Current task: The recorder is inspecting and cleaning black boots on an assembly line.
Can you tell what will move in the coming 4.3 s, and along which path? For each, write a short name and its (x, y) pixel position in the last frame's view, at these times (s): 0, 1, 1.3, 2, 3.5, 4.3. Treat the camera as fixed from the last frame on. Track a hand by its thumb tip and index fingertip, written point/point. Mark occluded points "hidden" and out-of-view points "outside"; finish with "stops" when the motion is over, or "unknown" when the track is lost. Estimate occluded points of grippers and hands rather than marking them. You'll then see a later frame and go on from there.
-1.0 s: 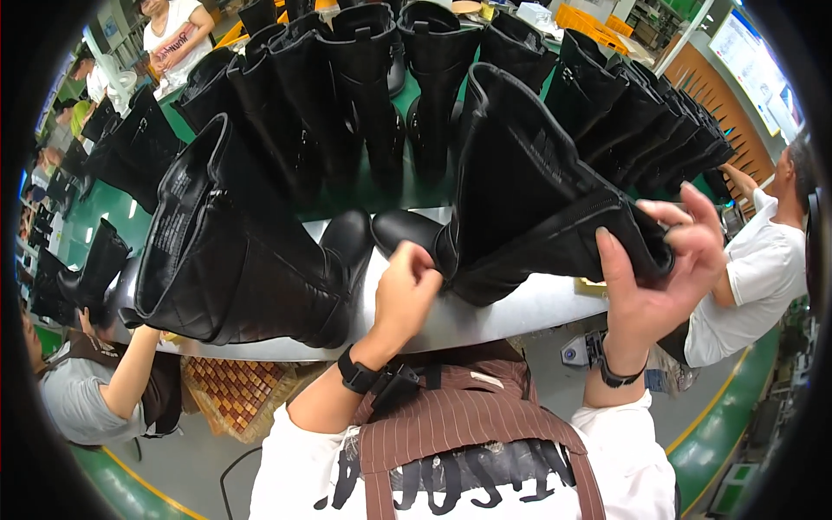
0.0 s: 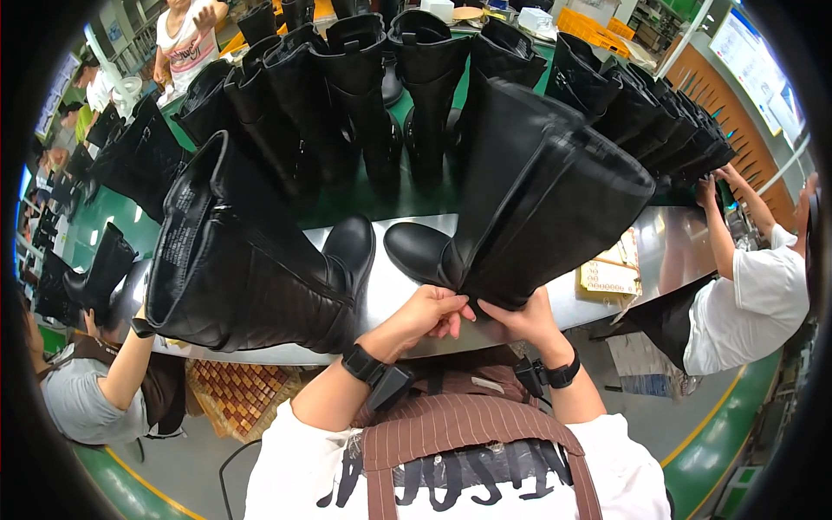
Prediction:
tall black quilted boot: (526, 208) (554, 209) (558, 210) (547, 193) (467, 224) (536, 275)
tall black quilted boot: (254, 266) (254, 266) (254, 266) (254, 266) (254, 266) (282, 282)
left hand: (465, 296)/(466, 319) (546, 252)/(538, 300) (547, 242)/(541, 289) (558, 231)/(555, 277) (459, 264)/(464, 299) (381, 323)/(371, 299)
right hand: (486, 306)/(490, 285) (588, 247)/(603, 183) (604, 238)/(649, 197) (588, 224)/(575, 199) (482, 315)/(490, 267) (475, 325)/(466, 301)

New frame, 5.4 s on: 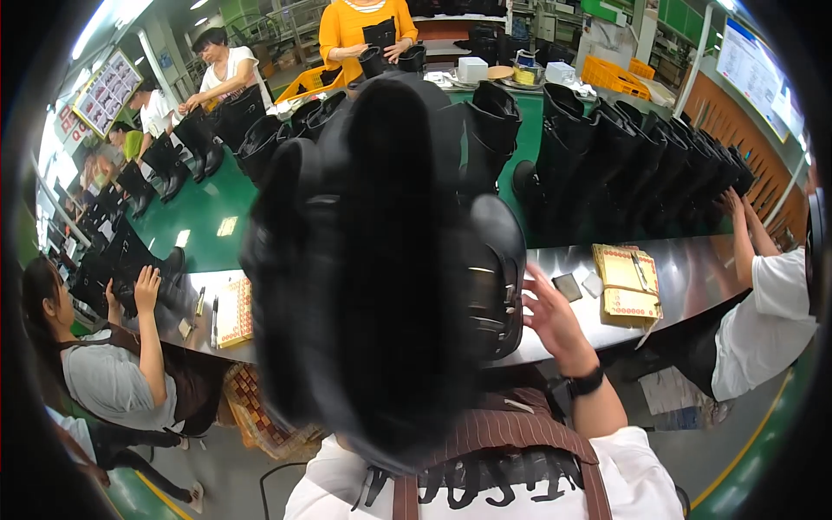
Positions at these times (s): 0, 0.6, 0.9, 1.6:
tall black quilted boot: (491, 279) (524, 195) (518, 197) (506, 199)
tall black quilted boot: (364, 273) (433, 206) (428, 206) (413, 200)
left hand: (423, 299)/(454, 288) (396, 303)/(438, 289) (402, 295)/(435, 278) (387, 305)/(416, 286)
right hand: (544, 270)/(515, 269) (551, 294)/(518, 286) (552, 282)/(533, 262) (550, 295)/(524, 286)

